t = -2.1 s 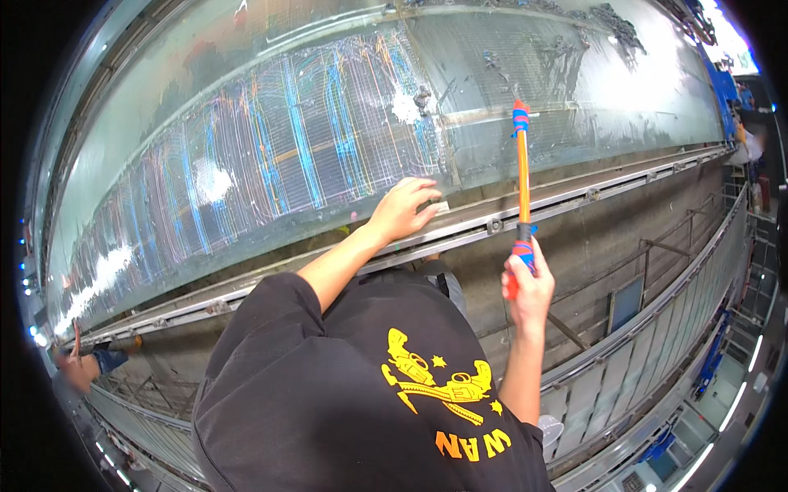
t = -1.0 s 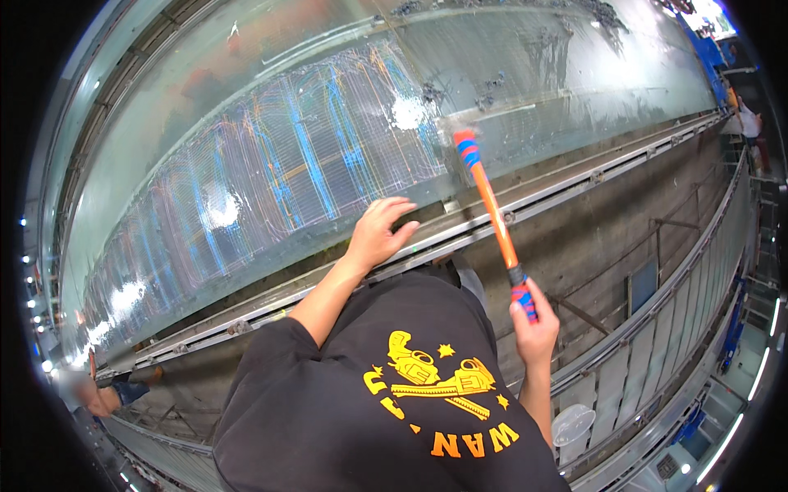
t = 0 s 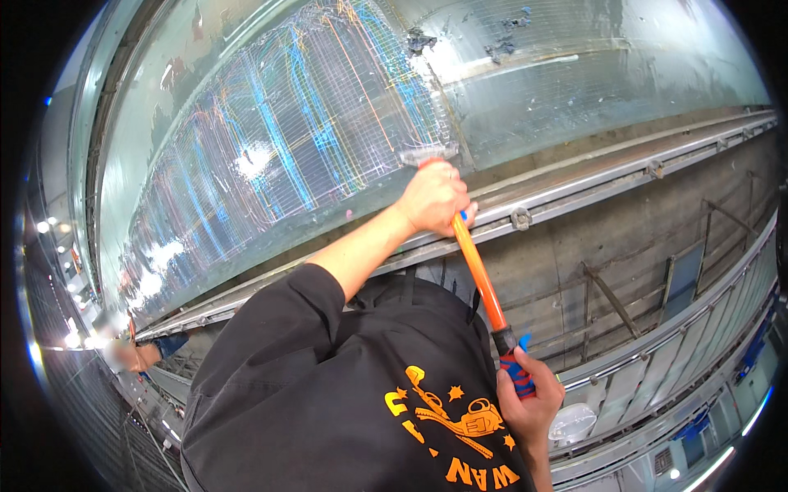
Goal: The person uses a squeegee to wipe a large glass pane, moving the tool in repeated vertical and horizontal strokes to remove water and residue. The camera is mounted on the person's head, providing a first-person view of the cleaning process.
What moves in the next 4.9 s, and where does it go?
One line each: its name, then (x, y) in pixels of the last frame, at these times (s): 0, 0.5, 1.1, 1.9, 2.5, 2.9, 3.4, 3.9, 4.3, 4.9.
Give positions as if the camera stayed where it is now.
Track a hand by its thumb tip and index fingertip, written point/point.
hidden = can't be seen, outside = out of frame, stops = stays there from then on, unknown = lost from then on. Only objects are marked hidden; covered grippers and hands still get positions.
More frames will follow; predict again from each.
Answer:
orange long-handled scraper: (478, 271) (471, 264) (424, 105) (447, 244) (485, 268) (461, 171) (469, 225) (428, 52) (430, 133) (404, 45)
left hand: (472, 206)/(448, 211) (477, 226)/(453, 217) (414, 62)/(393, 66) (447, 204)/(419, 189) (486, 218)/(455, 218) (458, 114)/(426, 119) (471, 179)/(441, 182) (412, 18)/(387, 25) (432, 86)/(402, 90) (393, 19)/(376, 23)
right hand: (502, 375)/(518, 353) (501, 373)/(515, 352) (457, 199)/(471, 173) (481, 347)/(497, 315) (511, 367)/(525, 340) (495, 274)/(508, 245) (500, 333)/(516, 305) (452, 89)/(456, 72) (463, 228)/(476, 201) (414, 91)/(436, 66)

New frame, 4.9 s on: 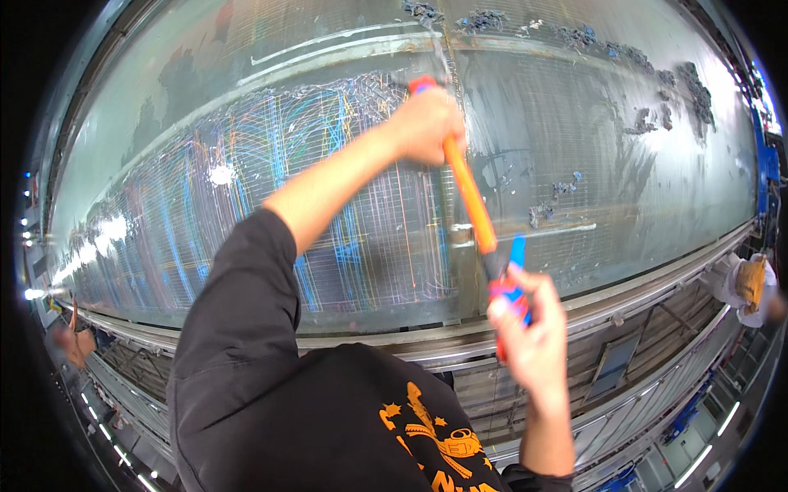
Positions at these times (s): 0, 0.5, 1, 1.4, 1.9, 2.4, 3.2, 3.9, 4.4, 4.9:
orange long-handled scraper: (477, 212) (553, 358) (545, 370) (528, 315) (544, 337) (562, 386) (536, 392) (519, 401) (517, 411) (517, 400)
left hand: (460, 145)/(441, 142) (479, 344)/(487, 322) (428, 367)/(426, 358) (409, 353)/(408, 344) (393, 299)/(391, 292) (511, 378)/(514, 368) (498, 385)/(514, 368) (521, 366)/(517, 351) (521, 387)/(516, 368) (527, 360)/(514, 351)
right hand: (489, 306)/(508, 272) (527, 431)/(513, 410) (506, 429)/(528, 407) (515, 367)/(532, 343) (544, 410)/(561, 382) (569, 445)/(547, 440) (536, 444)/(550, 425) (523, 469)/(536, 451) (525, 475)/(535, 459) (516, 459)/(528, 444)

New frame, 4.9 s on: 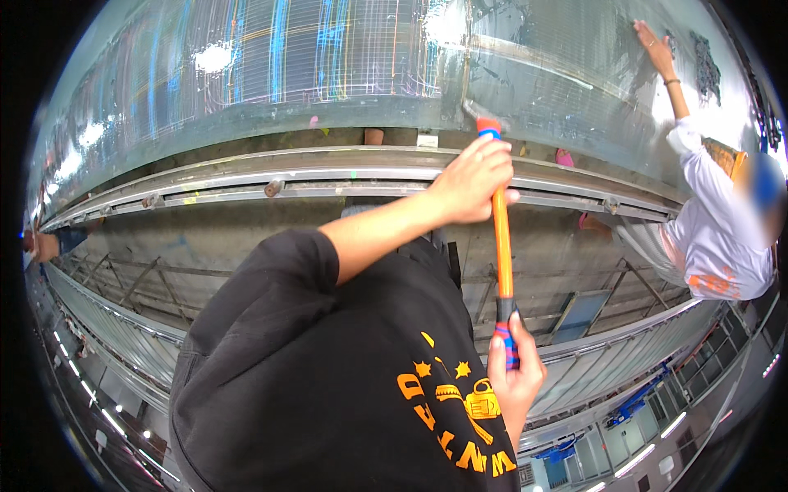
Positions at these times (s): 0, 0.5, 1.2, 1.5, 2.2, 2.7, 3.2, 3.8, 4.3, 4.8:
orange long-handled scraper: (502, 246) (390, 256) (324, 169) (312, 168) (334, 166) (322, 171) (397, 238) (579, 209) (588, 173) (596, 128)
left hand: (516, 200)/(501, 183) (424, 223)/(417, 202) (414, 163)/(396, 141) (401, 164)/(386, 146) (428, 153)/(410, 136) (405, 157)/(385, 142) (430, 191)/(407, 172) (548, 186)/(525, 172) (541, 145)/(522, 145) (546, 115)/(526, 117)
right hand: (497, 341)/(514, 318) (347, 370)/(390, 335) (216, 205)/(281, 200) (200, 198)/(267, 188) (232, 206)/(300, 189) (221, 220)/(281, 203) (355, 361)/(396, 359) (675, 285)/(658, 271) (682, 213)/(669, 211) (698, 147)/(684, 147)

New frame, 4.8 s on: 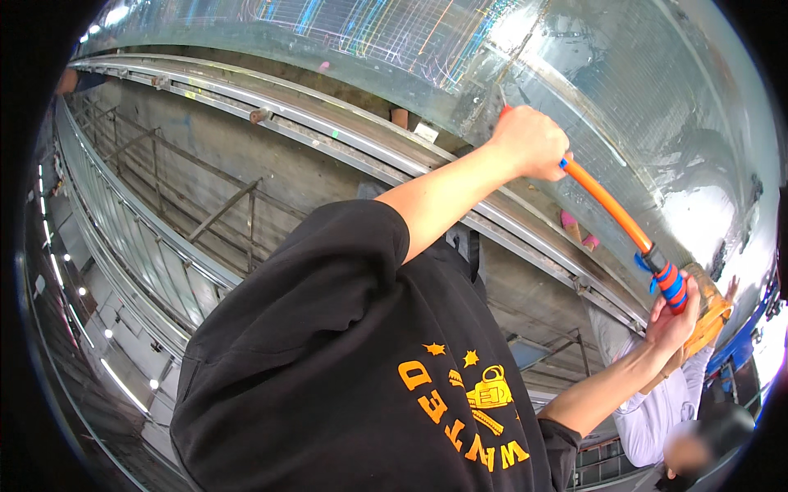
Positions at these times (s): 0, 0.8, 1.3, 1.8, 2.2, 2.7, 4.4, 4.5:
orange long-handled scraper: (607, 203) (597, 197) (594, 195) (591, 202) (598, 208) (593, 205) (554, 277) (573, 279)
left hand: (564, 162)/(542, 154) (553, 159)/(531, 154) (554, 152)/(531, 144) (554, 155)/(533, 146) (561, 165)/(540, 155) (557, 164)/(537, 154) (544, 205)/(520, 184) (558, 214)/(536, 192)
right hand: (698, 283)/(685, 273) (692, 266)/(678, 259) (687, 282)/(673, 271) (673, 293)/(659, 284) (681, 296)/(667, 288) (674, 295)/(659, 287) (580, 436)/(602, 382) (587, 443)/(611, 389)

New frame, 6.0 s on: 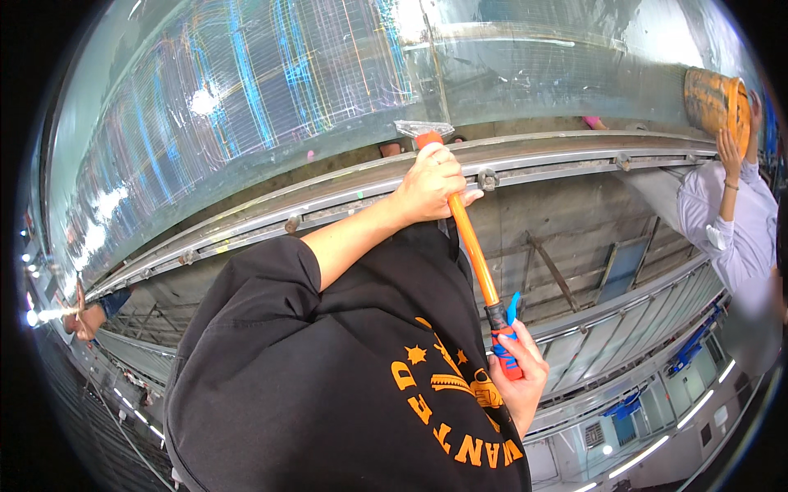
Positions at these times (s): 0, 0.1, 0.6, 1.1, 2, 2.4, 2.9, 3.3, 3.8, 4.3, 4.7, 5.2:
orange long-handled scraper: (474, 252) (474, 252) (469, 249) (472, 241) (474, 192) (503, 102) (512, 192) (519, 139) (533, 87) (520, 33) outside outside
left hand: (477, 201)/(453, 195) (476, 198)/(453, 194) (471, 193)/(447, 193) (474, 192)/(453, 192) (478, 136)/(454, 138) (488, 61)/(473, 63) (512, 147)/(487, 141) (509, 82)/(489, 70) (513, 41)/(490, 33) outside outside outside
right hand: (492, 360)/(501, 338) (491, 359)/(501, 337) (492, 352)/(497, 332) (493, 352)/(500, 329) (489, 326)/(503, 289) (541, 238)/(551, 193) (543, 313)/(554, 282) (553, 249)/(561, 211) (591, 182)/(589, 137) (599, 125)/(584, 73) outside (500, 19)/outside

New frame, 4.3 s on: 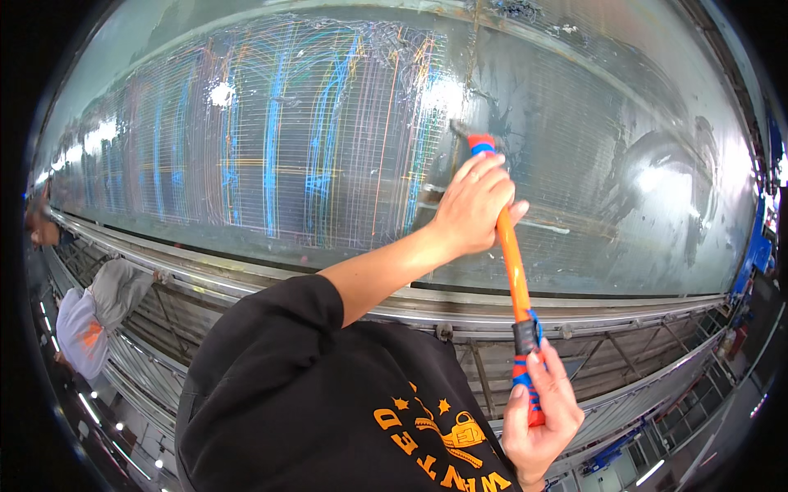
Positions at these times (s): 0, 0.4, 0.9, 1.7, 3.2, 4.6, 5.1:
orange long-handled scraper: (516, 273) (572, 140) (486, 177) (453, 159) (457, 173) (464, 147) (467, 164)
left hand: (523, 204)/(503, 197) (544, 93)/(518, 96) (501, 119)/(471, 107) (469, 91)/(448, 90) (471, 113)/(450, 109) (477, 93)/(456, 92) (481, 102)/(459, 102)
right hand: (525, 386)/(537, 349) (610, 250)/(613, 207) (498, 308)/(520, 255) (449, 279)/(461, 225) (459, 295)/(464, 256) (466, 270)/(468, 234) (474, 277)/(475, 244)

